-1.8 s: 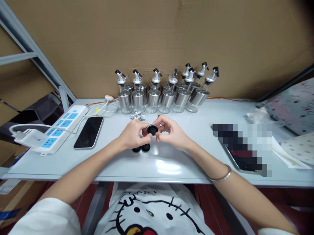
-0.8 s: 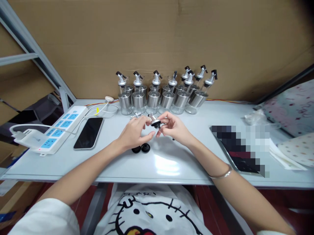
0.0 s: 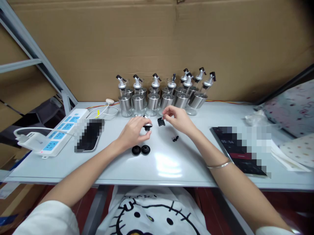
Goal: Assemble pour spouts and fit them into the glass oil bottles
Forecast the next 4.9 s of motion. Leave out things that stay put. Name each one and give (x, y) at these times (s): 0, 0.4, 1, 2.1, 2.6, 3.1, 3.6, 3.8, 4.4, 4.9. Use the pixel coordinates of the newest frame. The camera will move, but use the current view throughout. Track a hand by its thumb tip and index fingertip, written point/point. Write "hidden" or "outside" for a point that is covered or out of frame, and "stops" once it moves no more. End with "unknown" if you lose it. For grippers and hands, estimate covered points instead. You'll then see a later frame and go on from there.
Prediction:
silver pour spout with black stopper: (148, 125) (152, 131) (150, 130) (150, 128) (150, 128) (149, 128) (152, 131) stops
black spout lever: (163, 122) (164, 121) (166, 123) (154, 122) (154, 122) (154, 122) (157, 125) stops
left hand: (149, 130)/(151, 126) (152, 137)/(156, 133) (148, 136)/(156, 125) (148, 134)/(153, 114) (148, 133)/(153, 118) (146, 133)/(154, 118) (145, 137)/(157, 121) (146, 138)/(158, 122) stops
right hand: (166, 118)/(161, 116) (167, 124)/(165, 126) (169, 124)/(169, 127) (154, 128)/(160, 128) (152, 129)/(159, 128) (157, 125)/(152, 127) (158, 131)/(154, 130) (158, 132)/(154, 130) (158, 135)/(153, 129) (157, 135)/(153, 129)

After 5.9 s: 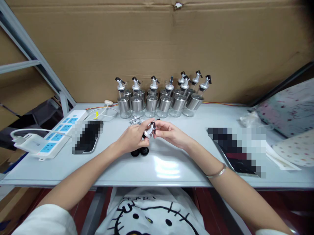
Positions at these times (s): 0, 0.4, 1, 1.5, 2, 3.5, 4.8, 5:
silver pour spout with black stopper: (149, 131) (149, 131) (149, 131) (149, 131) (150, 131) (149, 132) (153, 131) (156, 132)
left hand: (143, 138)/(153, 120) (143, 137)/(153, 121) (144, 137)/(153, 121) (144, 137)/(153, 120) (146, 138)/(157, 119) (146, 138)/(152, 124) (152, 138)/(156, 135) (157, 138)/(158, 135)
right hand: (155, 134)/(151, 129) (154, 134)/(151, 129) (155, 133)/(150, 128) (155, 132)/(150, 128) (154, 134)/(151, 130) (156, 132)/(152, 129) (156, 124)/(154, 127) (156, 123)/(155, 129)

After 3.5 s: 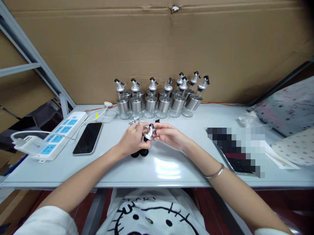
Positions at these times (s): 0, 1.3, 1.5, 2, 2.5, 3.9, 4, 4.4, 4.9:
silver pour spout with black stopper: (149, 133) (153, 132) (155, 133) (170, 119) (173, 119) (177, 113) (173, 112) (174, 111) (167, 104)
black spout lever: (152, 126) (154, 122) (153, 125) (170, 111) (171, 112) (182, 106) (176, 107) (178, 104) (170, 94)
glass oil bottle with steel sleeve: (162, 97) (162, 97) (162, 97) (162, 97) (161, 99) (160, 123) (158, 129) (160, 135) (157, 133)
left hand: (146, 139)/(151, 125) (152, 139)/(156, 135) (156, 139)/(158, 136) (152, 86)/(156, 80) (160, 83)/(166, 83) (165, 95)/(162, 97) (165, 107)/(162, 107) (167, 118)/(165, 117) (165, 120)/(159, 109)
right hand: (155, 133)/(151, 130) (155, 124)/(153, 128) (155, 124)/(154, 130) (171, 108)/(169, 117) (172, 107)/(170, 116) (179, 108)/(178, 109) (175, 109)/(174, 108) (177, 106)/(175, 104) (173, 99)/(172, 85)

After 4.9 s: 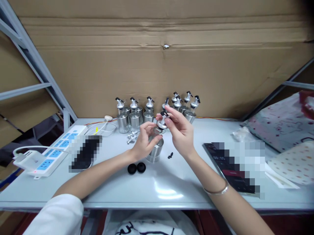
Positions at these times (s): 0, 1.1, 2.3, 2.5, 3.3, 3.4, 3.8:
silver pour spout with black stopper: (161, 123) (160, 127) (158, 129) (158, 129) (159, 127) (161, 127) (180, 104)
black spout lever: (164, 114) (163, 120) (162, 123) (161, 123) (161, 120) (162, 120) (185, 96)
glass oil bottle with steel sleeve: (155, 149) (155, 150) (154, 150) (154, 150) (155, 147) (155, 147) (168, 124)
left hand: (161, 137)/(155, 126) (163, 139)/(157, 125) (162, 138)/(155, 128) (162, 139)/(154, 129) (163, 142)/(156, 127) (163, 144)/(156, 127) (155, 126)/(153, 115)
right hand: (167, 119)/(165, 107) (163, 124)/(159, 116) (161, 127)/(154, 120) (161, 126)/(154, 120) (155, 134)/(158, 115) (155, 134)/(159, 116) (171, 112)/(179, 102)

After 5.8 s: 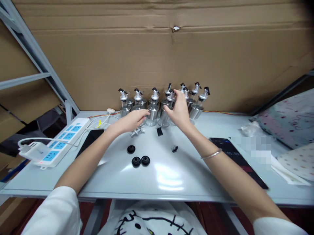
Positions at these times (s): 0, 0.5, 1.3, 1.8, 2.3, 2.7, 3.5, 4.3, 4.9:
black round stopper: (136, 162) (136, 162) (136, 162) (136, 155) (140, 150) (139, 146) (149, 147) stops
black round stopper: (131, 149) (131, 149) (131, 149) (131, 147) (133, 146) (133, 145) (144, 152) stops
silver pour spout body: hidden hidden hidden hidden hidden hidden (150, 131) (161, 132) (159, 143)
left hand: (145, 118)/(151, 116) (142, 133)/(147, 129) (151, 134)/(153, 130) (150, 131)/(151, 127) (151, 127)/(151, 125) (150, 125)/(149, 124) (152, 127)/(151, 126) (156, 138)/(156, 137) (157, 151)/(159, 145)
right hand: (166, 106)/(172, 90) (160, 121)/(160, 109) (129, 171)/(133, 152) (132, 158)/(133, 149) (133, 152)/(135, 145) (135, 144)/(136, 142) (150, 140)/(149, 137) (163, 131)/(161, 131) (165, 145)/(164, 144)

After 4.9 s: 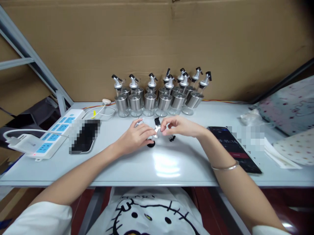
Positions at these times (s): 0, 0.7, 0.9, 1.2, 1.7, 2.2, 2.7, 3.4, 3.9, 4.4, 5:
black round stopper: (151, 144) (151, 144) (151, 144) (151, 144) (151, 144) (151, 144) (151, 144) (151, 129) (155, 131) (155, 134) (154, 128)
silver pour spout body: (156, 132) (154, 132) (154, 131) (155, 131) (156, 131) (156, 132) (159, 128) (163, 121) (165, 118) (161, 122) (159, 120)
small black spout cap: (174, 137) (165, 131) (160, 122) (162, 119) (161, 123) (160, 122) (163, 119) (166, 115) (170, 112) (167, 115) (166, 115)
left hand: (153, 140)/(155, 135) (153, 141)/(154, 135) (153, 140)/(154, 133) (154, 140)/(155, 134) (154, 138)/(155, 132) (155, 138)/(155, 132) (156, 143)/(154, 124) (150, 131)/(150, 128) (150, 132)/(151, 130) (152, 136)/(149, 137) (148, 131)/(147, 134)
right hand: (162, 134)/(161, 133) (167, 135)/(165, 133) (163, 125)/(160, 124) (163, 119)/(162, 119) (162, 121)/(161, 123) (160, 120)/(152, 125) (161, 116)/(157, 122) (163, 111)/(163, 118) (168, 109)/(166, 115) (166, 113)/(161, 117) (165, 113)/(161, 116)

